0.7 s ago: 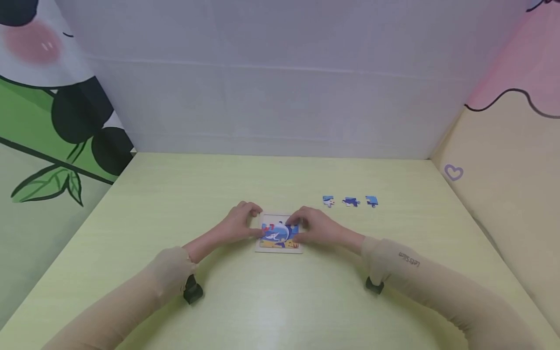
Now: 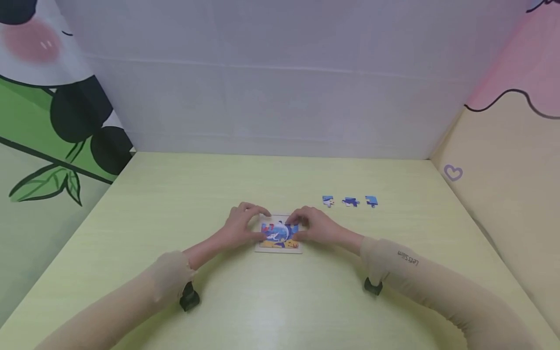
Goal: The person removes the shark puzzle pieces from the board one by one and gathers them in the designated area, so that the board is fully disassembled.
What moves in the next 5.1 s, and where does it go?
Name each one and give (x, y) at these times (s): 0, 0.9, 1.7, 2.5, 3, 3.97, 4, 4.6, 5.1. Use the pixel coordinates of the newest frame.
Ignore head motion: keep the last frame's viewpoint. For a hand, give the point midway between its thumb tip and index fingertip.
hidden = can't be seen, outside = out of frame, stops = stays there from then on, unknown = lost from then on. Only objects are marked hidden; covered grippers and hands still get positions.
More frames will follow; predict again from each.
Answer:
blue puzzle piece with dark markings: (291, 231) (292, 230) (292, 229) (293, 230) (298, 226) (355, 217) (358, 217) (378, 217) (378, 218)
right hand: (281, 230) (281, 230) (282, 229) (284, 229) (291, 224) (348, 217) (350, 217) (370, 218) (370, 218)

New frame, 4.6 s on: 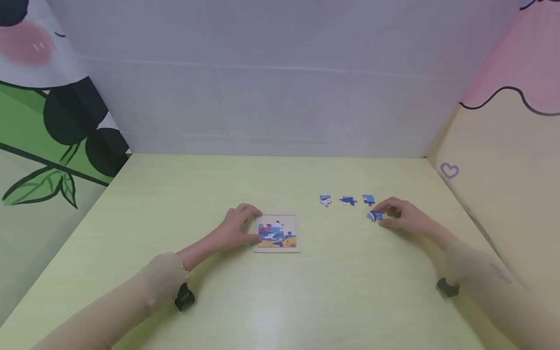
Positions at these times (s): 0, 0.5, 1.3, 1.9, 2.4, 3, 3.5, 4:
right hand: (368, 216) (367, 217) (367, 217) (338, 210) (297, 213) (275, 224) (272, 228) (272, 228)

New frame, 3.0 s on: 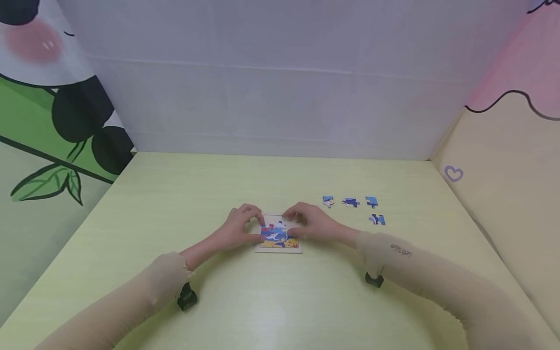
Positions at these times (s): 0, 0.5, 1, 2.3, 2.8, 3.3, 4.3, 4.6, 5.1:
light blue and white puzzle piece: (280, 230) (280, 231) (280, 230) (279, 230) (280, 230) (280, 230) (300, 217) (318, 217) (344, 219)
right hand: (278, 224) (275, 228) (274, 228) (275, 227) (273, 227) (273, 227) (294, 213) (313, 213) (338, 216)

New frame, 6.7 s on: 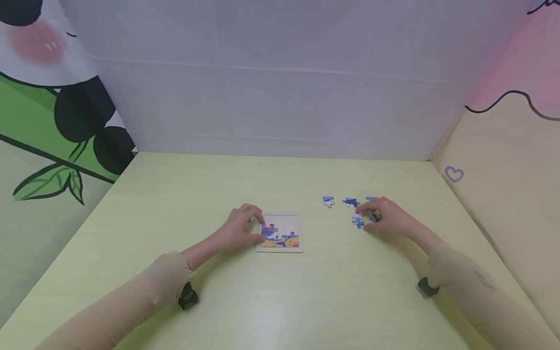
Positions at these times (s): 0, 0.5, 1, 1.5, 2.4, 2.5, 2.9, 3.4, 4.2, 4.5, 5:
blue and red puzzle piece: (269, 230) (269, 230) (269, 230) (269, 230) (268, 230) (268, 231) (269, 230) (271, 230) (294, 225) (312, 220) (329, 222)
right hand: (352, 219) (321, 215) (280, 219) (264, 229) (265, 231) (265, 230) (265, 229) (266, 229) (290, 223) (306, 220) (324, 221)

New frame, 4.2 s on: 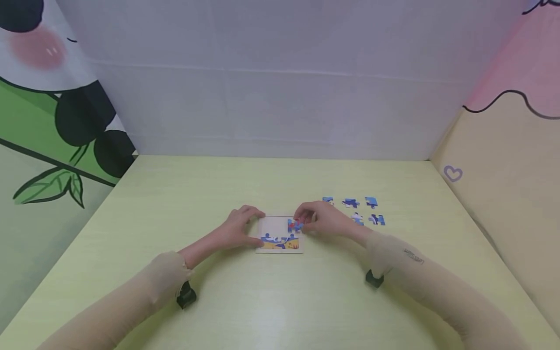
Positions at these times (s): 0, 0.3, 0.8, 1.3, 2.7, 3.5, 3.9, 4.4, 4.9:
blue and red puzzle piece: (295, 226) (312, 221) (330, 222) stops
right hand: (290, 224) (307, 220) (325, 222) (331, 222) (327, 220) (328, 219) (325, 223) (325, 221) (305, 222)

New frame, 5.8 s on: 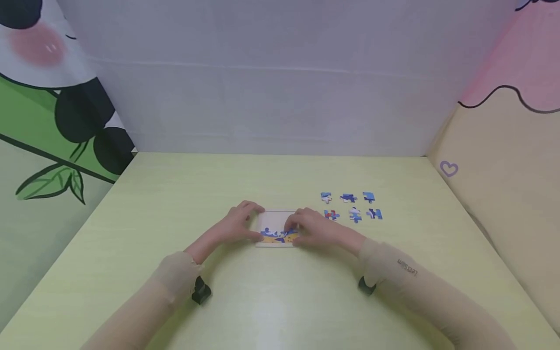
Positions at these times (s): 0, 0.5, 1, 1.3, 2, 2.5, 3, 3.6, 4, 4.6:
yellow and blue corner puzzle piece: (291, 236) (290, 236) (291, 237) (291, 236) (297, 232) (298, 232) (299, 232) (301, 234) (317, 235) (361, 237)
right hand: (282, 237) (280, 237) (281, 236) (280, 237) (284, 237) (288, 233) (290, 232) (293, 234) (308, 235) (350, 237)

